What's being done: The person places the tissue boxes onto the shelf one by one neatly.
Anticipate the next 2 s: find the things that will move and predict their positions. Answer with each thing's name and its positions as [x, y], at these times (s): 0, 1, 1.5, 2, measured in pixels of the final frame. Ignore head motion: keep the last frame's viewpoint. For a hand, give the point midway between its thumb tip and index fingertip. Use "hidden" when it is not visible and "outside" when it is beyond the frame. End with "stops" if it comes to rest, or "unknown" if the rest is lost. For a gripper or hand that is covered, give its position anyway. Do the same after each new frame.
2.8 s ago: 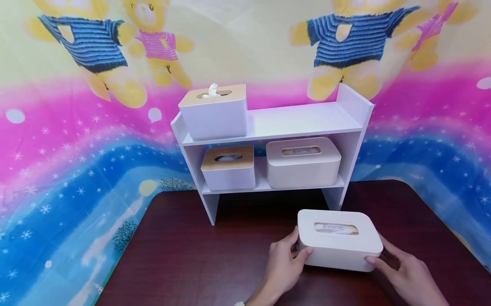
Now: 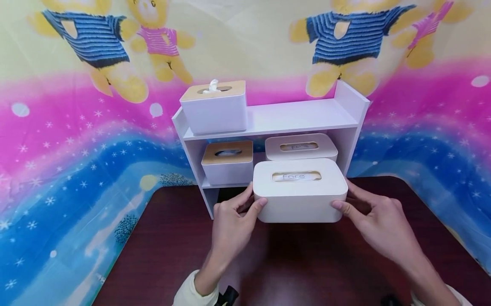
cream rounded rectangular tissue box: [300, 190] [305, 153] [309, 126] [304, 104]
left hand: [263, 190] [261, 146] [261, 117] [262, 102]
right hand: [341, 189] [351, 148] [360, 119] [351, 91]

